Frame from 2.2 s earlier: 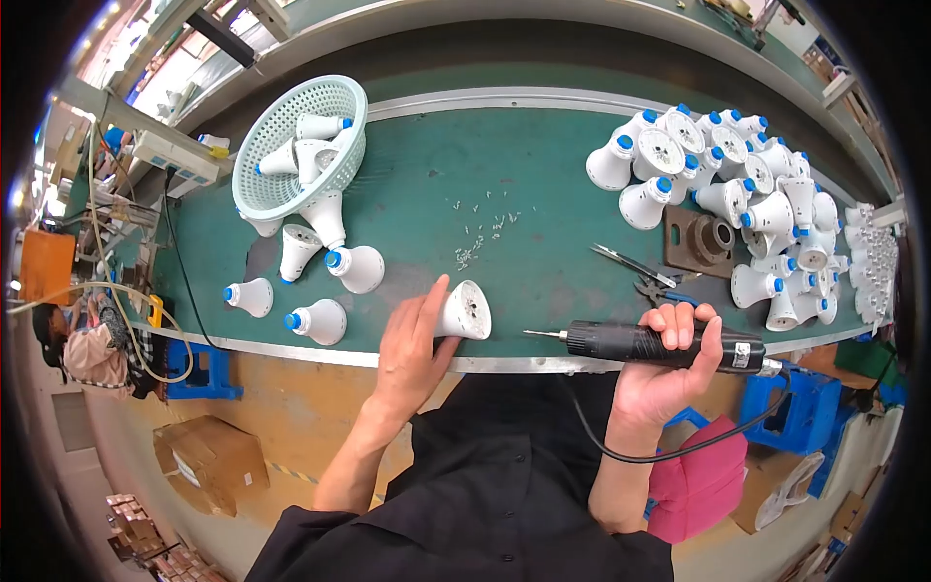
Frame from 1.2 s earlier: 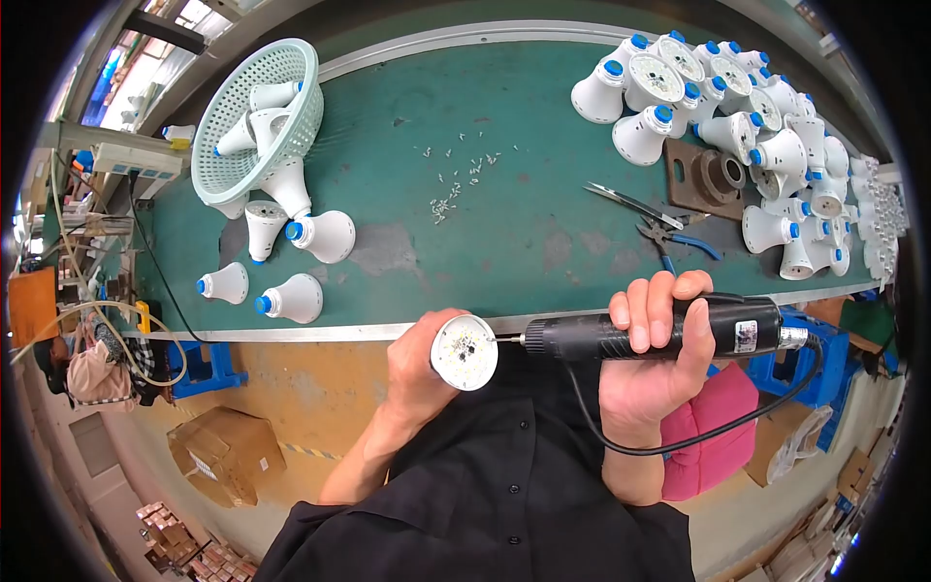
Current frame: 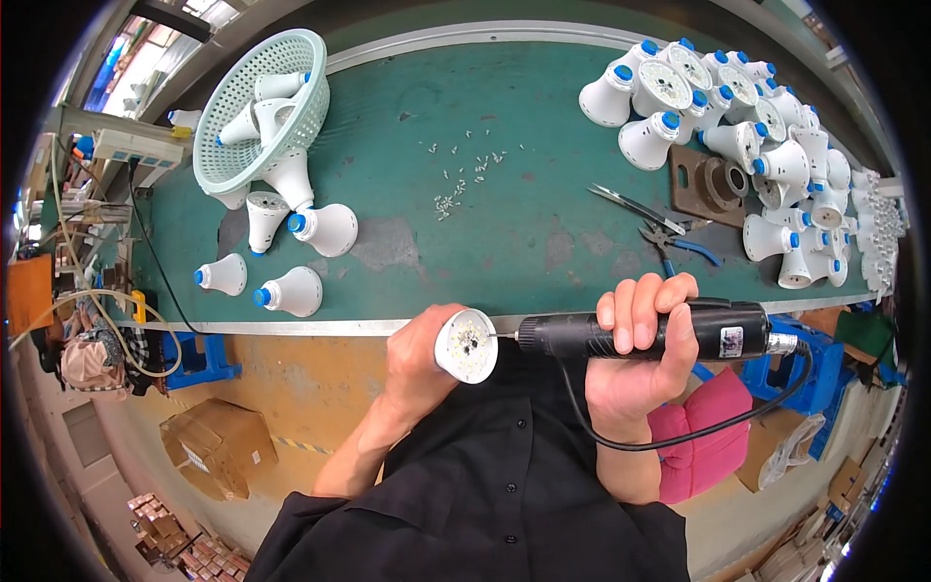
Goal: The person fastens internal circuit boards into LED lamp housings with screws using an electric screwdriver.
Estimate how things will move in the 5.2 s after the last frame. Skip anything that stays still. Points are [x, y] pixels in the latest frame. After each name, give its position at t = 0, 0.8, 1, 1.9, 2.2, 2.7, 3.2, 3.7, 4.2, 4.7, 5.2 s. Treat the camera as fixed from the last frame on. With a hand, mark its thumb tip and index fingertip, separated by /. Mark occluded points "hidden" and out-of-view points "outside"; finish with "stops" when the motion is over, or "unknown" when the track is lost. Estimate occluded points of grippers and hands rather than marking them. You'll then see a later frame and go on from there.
black electric screwdriver: [643, 332] [604, 199] [590, 187] [648, 262] [658, 291] [641, 339] [636, 332] [626, 332] [619, 319] [618, 316] [617, 307]
white LED lamp housing with blue cap: [464, 345] [425, 283] [421, 278] [405, 252] [408, 294] [451, 358] [454, 359] [456, 357] [452, 354] stops
left hand: [472, 335]/[465, 314] [464, 316]/[420, 236] [437, 307]/[415, 238] [429, 269]/[378, 199] [446, 316]/[403, 253] [476, 362]/[461, 319] [470, 359]/[467, 324] stops
right hand: [678, 309]/[670, 296] [649, 157]/[634, 168] [627, 143]/[614, 155] [733, 239]/[698, 230] [753, 270]/[723, 261] [726, 326]/[686, 305] [701, 314]/[672, 288] [670, 316]/[650, 290] [652, 290]/[638, 284] [648, 288]/[636, 280] [647, 281]/[629, 274]

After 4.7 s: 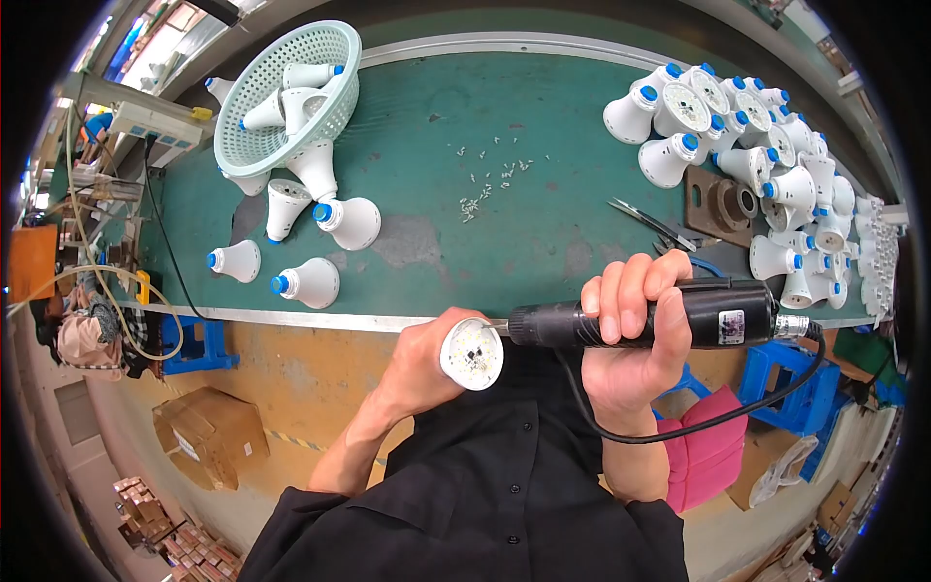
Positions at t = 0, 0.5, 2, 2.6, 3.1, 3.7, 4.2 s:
black electric screwdriver: [644, 319] [644, 310] [672, 243] [709, 311] [740, 346] [726, 336] [707, 321]
white LED lamp housing with blue cap: [469, 351] [469, 350] [451, 250] stops
right hand: [674, 293]/[660, 287] [673, 287]/[655, 281] [748, 213]/[722, 212] [746, 271]/[727, 287] [776, 313]/[752, 311] [764, 302]/[738, 300] [748, 286]/[724, 284]

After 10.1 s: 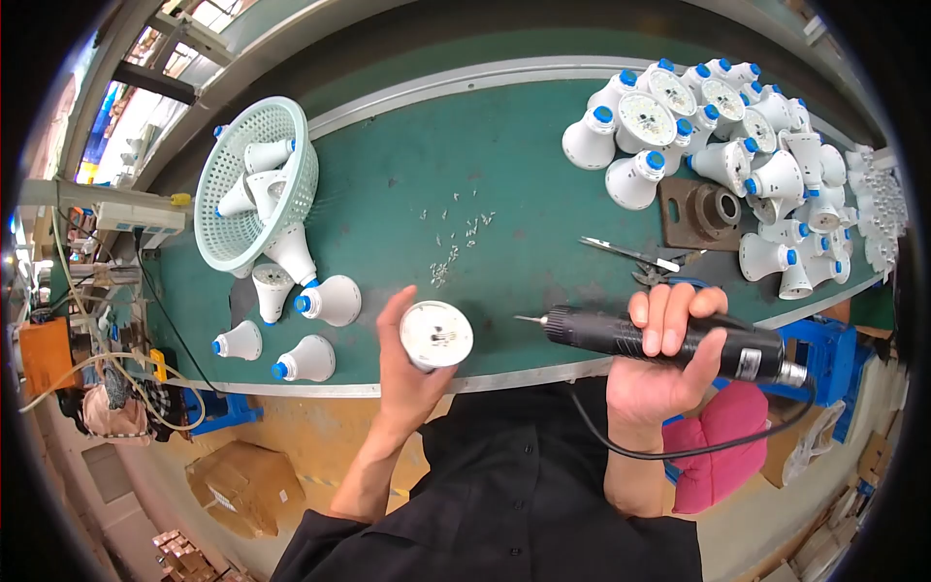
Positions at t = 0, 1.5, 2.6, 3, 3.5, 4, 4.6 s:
black electric screwdriver: [663, 340] [599, 394] [600, 389] [595, 379] [592, 368] [571, 354] [600, 378]
white LED lamp housing with blue cap: [435, 335] [521, 253] [522, 250] [513, 212] [557, 86] [575, 96] [560, 90]
left hand: [459, 350]/[411, 291] [574, 306]/[565, 242] [575, 304]/[568, 249] [577, 253]/[545, 167] [526, 88]/[545, 70] [549, 86]/[570, 52] [245, 94]/[229, 85]
right hand: [722, 336]/[693, 312] [560, 392]/[576, 356] [564, 392]/[577, 353] [565, 393]/[580, 353] [567, 388]/[578, 349] [545, 384]/[561, 351] [569, 406]/[602, 353]

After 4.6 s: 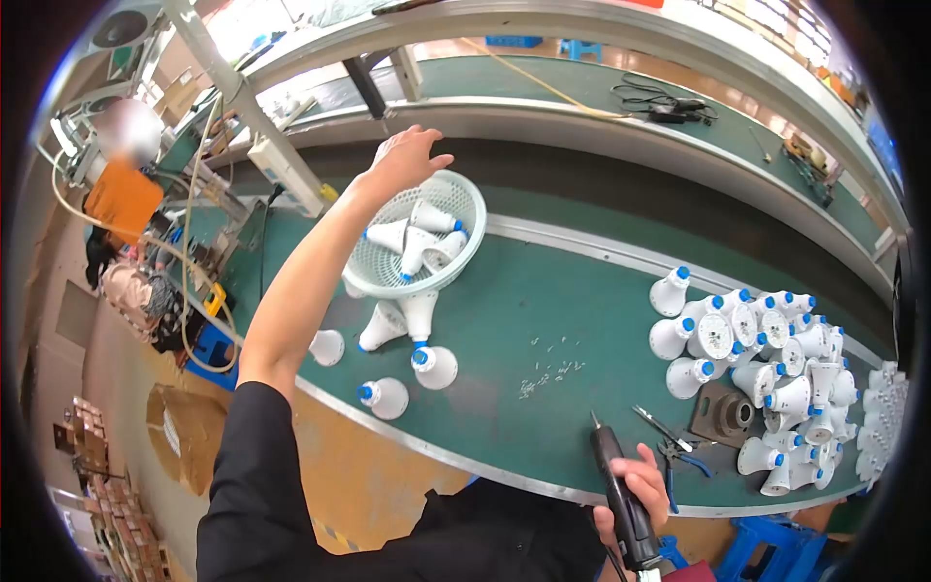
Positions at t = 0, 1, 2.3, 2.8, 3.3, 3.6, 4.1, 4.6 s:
black electric screwdriver: [623, 495] [673, 464] [624, 416] [628, 418] [637, 429] [648, 455] [636, 481] [626, 486]
white LED lamp housing with blue cap: hidden [529, 405] [531, 446] stops
left hand: [451, 161]/[439, 141] [496, 411]/[516, 368] [527, 409]/[530, 379] [527, 402]/[529, 389] [524, 401]/[529, 391] [531, 433]/[533, 422] [519, 473]/[509, 468] [508, 481]/[493, 483]
right hand: [594, 507]/[631, 479] [701, 453]/[699, 451] [665, 395]/[654, 398] [670, 398]/[657, 401] [682, 411]/[668, 413] [700, 440]/[685, 439] [694, 466]/[686, 466] [683, 474]/[674, 478]

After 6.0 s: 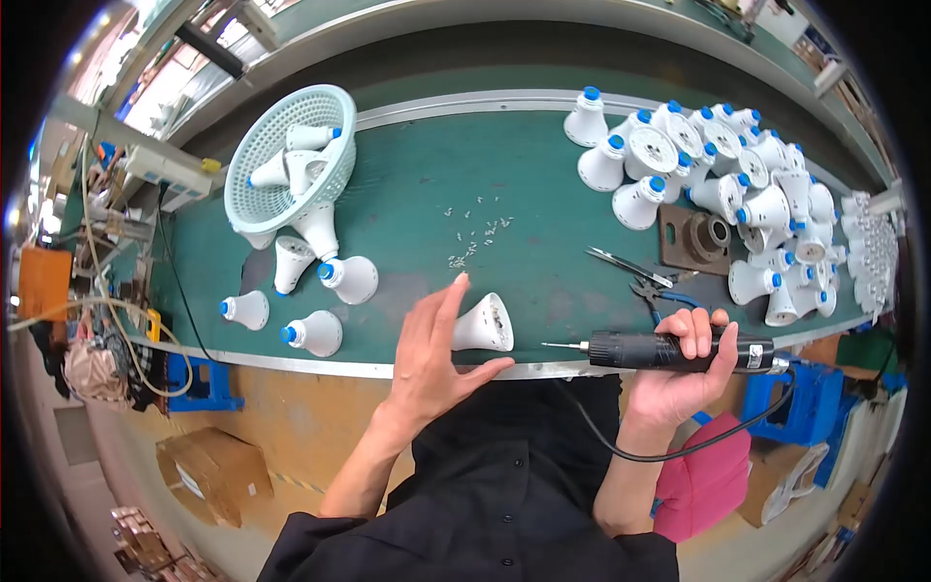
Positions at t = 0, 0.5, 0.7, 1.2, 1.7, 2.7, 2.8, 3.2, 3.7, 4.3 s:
black electric screwdriver: [678, 351] [667, 371] [655, 371] [643, 367] [638, 367] [634, 367] [634, 366] [628, 358] [603, 317] [560, 260]
white LED lamp housing with blue cap: [484, 326] [480, 394] [482, 402] [486, 405] [485, 403] [484, 402] [482, 402] [479, 396] [462, 373] [422, 323]
left hand: [498, 353]/[470, 279] [507, 401]/[489, 354] [500, 404]/[490, 365] [496, 403]/[493, 366] [497, 401]/[495, 369] [494, 402]/[497, 372] [493, 402]/[496, 371] [490, 399]/[492, 364] [470, 377]/[471, 340] [445, 348]/[416, 278]
right hand: [735, 328]/[722, 324] [731, 349]/[716, 336] [701, 352]/[688, 337] [681, 344]/[669, 332] [673, 343]/[658, 340] [669, 345]/[655, 342] [666, 344]/[653, 341] [662, 333]/[649, 331] [641, 285]/[625, 280] [590, 227]/[585, 232]

